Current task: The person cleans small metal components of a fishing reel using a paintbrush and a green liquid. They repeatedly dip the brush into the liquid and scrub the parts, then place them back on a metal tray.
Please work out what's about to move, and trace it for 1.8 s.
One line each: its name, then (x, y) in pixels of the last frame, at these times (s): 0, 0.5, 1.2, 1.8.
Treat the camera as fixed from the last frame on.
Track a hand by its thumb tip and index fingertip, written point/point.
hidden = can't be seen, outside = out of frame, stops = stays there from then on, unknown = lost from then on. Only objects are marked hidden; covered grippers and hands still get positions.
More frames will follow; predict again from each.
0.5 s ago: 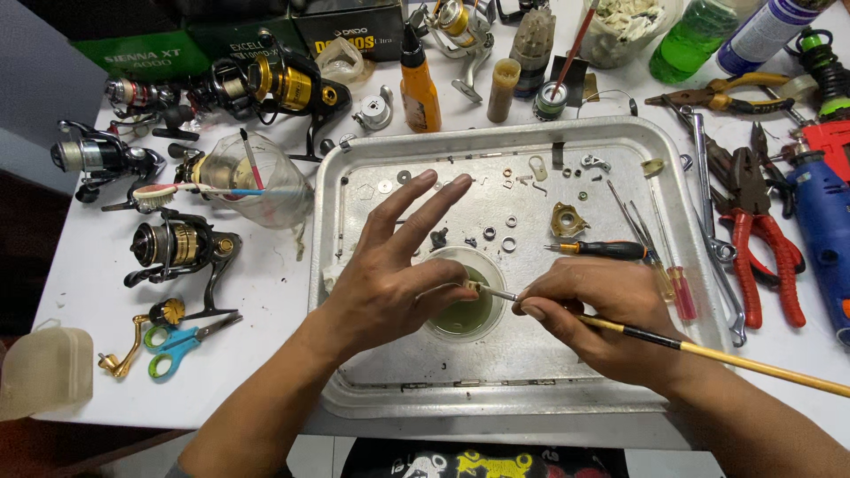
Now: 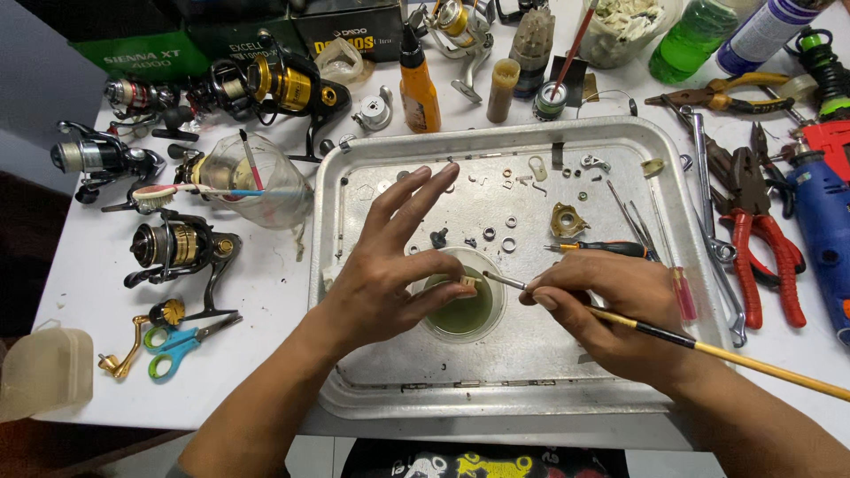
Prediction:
long yellow-handled paintbrush: (669, 337) (644, 363) (625, 383) (660, 297)
left hand: (474, 287)/(454, 277) (472, 284)/(468, 277) (465, 283)/(472, 276) (461, 292)/(451, 283)
right hand: (541, 297)/(531, 290) (516, 316)/(513, 311) (502, 324)/(509, 302) (538, 269)/(534, 280)

